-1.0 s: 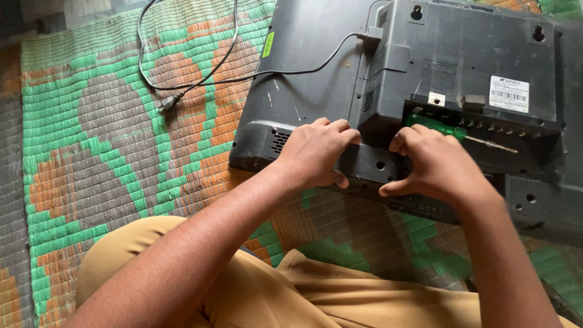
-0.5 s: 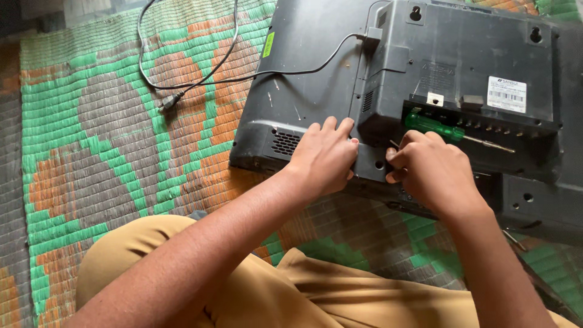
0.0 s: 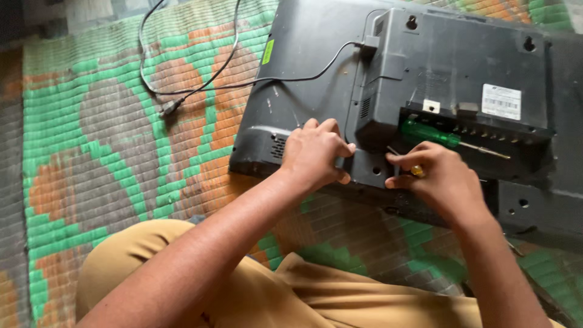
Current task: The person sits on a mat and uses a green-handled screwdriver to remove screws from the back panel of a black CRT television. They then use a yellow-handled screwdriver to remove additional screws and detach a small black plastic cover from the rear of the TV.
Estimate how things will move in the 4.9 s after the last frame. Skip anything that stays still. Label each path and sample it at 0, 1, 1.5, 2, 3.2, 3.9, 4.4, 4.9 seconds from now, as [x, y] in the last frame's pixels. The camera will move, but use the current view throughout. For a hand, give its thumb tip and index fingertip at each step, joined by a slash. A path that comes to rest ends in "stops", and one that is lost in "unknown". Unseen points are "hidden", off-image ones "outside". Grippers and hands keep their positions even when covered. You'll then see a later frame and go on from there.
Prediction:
black television: [431, 107] [431, 107] [431, 107] [431, 107] [454, 104] [451, 103] [458, 101] [457, 103]
yellow-handled screwdriver: [415, 169] [416, 167] [416, 166] hidden [449, 176] [438, 168] [451, 166] [453, 168]
left hand: [348, 182]/[355, 153] [349, 185]/[354, 148] [345, 181]/[356, 149] [350, 169]/[350, 151] [278, 108]/[260, 109] [265, 103]/[250, 116] [271, 117]/[255, 134] [271, 129]/[262, 145]
right hand: [387, 188]/[393, 167] [376, 200]/[385, 151] [390, 192]/[402, 165] [391, 181]/[390, 158] [435, 193]/[454, 164] [432, 213]/[460, 165] [443, 210]/[466, 161] [450, 215]/[469, 162]

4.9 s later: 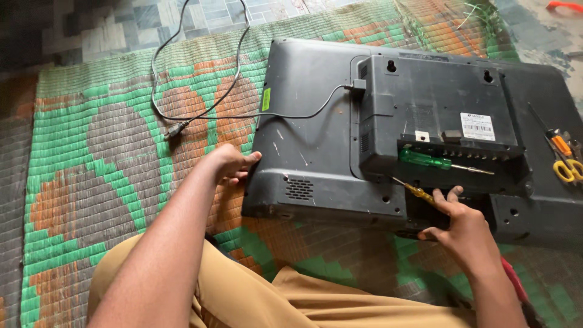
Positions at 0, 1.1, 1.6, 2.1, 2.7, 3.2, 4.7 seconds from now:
yellow-handled screwdriver: [420, 193] [431, 192] [445, 208] [451, 207] [438, 205] stops
green-handled screwdriver: [442, 163] [442, 163] [442, 163] [442, 163] [433, 176] [496, 101] [445, 75]
left hand: [261, 155]/[251, 170] [352, 227]/[353, 178] [339, 220]/[345, 192] [356, 241]/[356, 191] [368, 229]/[356, 204] [374, 187]/[369, 135] [366, 192]/[363, 137]
right hand: [421, 236]/[435, 188] [443, 213]/[446, 200] [465, 218]/[460, 201] [462, 219]/[462, 205] [440, 183]/[437, 166] [480, 93]/[485, 84] [436, 78]/[455, 49]

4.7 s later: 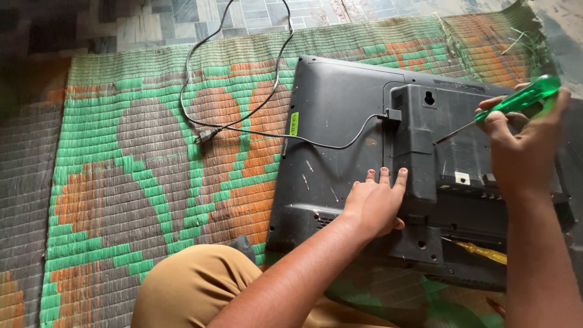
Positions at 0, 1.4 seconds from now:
green-handled screwdriver: [501, 108] [489, 104]
right hand: [498, 118]/[528, 90] [493, 109]/[548, 85]

